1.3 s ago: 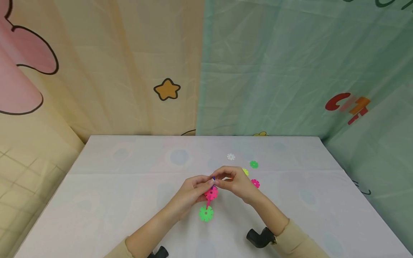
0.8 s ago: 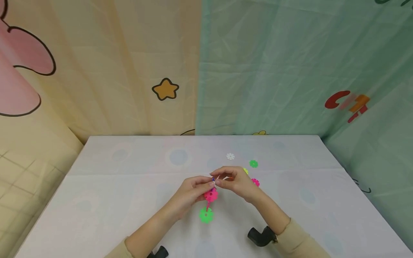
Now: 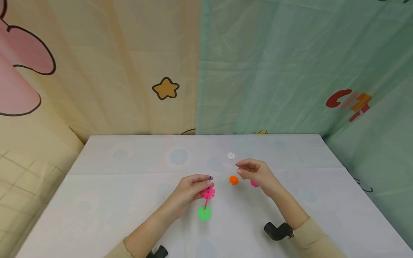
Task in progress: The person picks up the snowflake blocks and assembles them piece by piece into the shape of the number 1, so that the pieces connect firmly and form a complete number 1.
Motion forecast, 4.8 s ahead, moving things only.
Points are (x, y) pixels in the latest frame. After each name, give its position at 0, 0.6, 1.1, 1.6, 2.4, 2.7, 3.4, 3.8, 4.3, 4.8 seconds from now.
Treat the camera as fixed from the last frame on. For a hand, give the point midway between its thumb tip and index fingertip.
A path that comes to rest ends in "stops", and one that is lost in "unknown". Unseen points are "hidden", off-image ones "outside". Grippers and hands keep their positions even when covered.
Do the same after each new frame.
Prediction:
pink snowflake block: (254, 183) (254, 183) (254, 183) (255, 182) (255, 183) (256, 183) (245, 180) (236, 178) (223, 174) (217, 173)
right hand: (236, 169) (253, 170) (257, 178) (253, 183) (257, 183) (257, 182) (244, 180) (236, 176) (222, 172) (216, 171)

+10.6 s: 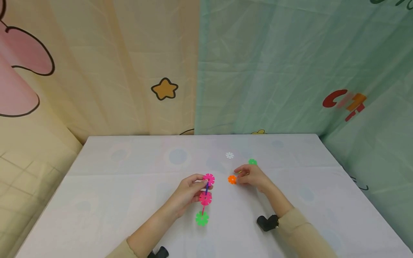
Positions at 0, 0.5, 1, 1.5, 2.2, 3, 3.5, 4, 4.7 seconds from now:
orange snowflake block: (232, 179) (232, 179) (231, 181) (222, 176) (215, 171) (212, 172) (212, 174) stops
right hand: (235, 178) (230, 182) (229, 180) (220, 176) (214, 170) (211, 171) (212, 175) stops

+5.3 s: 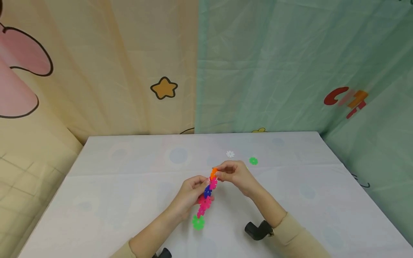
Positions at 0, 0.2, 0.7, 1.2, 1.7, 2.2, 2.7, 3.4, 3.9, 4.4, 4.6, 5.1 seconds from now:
green snowflake block: (254, 161) (254, 161) (254, 161) (254, 161) (254, 161) (254, 161) (254, 161) (254, 161) (253, 160) (250, 160) (244, 157) (222, 161)
right hand: (214, 174) (215, 173) (215, 173) (213, 174) (217, 170) (234, 163) (256, 158) (254, 159) (253, 161) (249, 158) (243, 156) (220, 160)

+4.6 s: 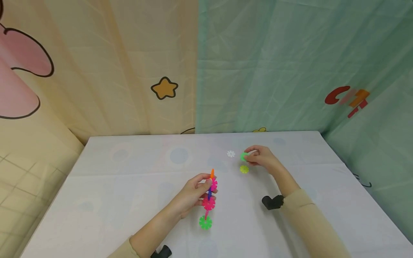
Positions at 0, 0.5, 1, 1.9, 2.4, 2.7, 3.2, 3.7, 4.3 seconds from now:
chain of green, pink and blue snowflake blocks: (208, 206) (208, 206) (209, 206) (209, 208) (208, 209) (203, 210) (200, 207) stops
green snowflake block: (245, 157) (222, 161) (217, 163) (213, 167) (212, 168) (210, 170) (207, 166) stops
right hand: (244, 155) (221, 160) (216, 162) (210, 165) (210, 166) (208, 168) stops

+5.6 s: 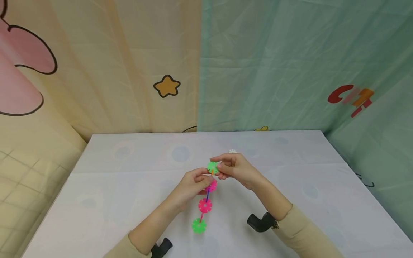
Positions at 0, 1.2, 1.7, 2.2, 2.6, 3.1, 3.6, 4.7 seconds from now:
right hand: (212, 165) (211, 169) (221, 167) (238, 159) (245, 160) (248, 163) (246, 165) (245, 169)

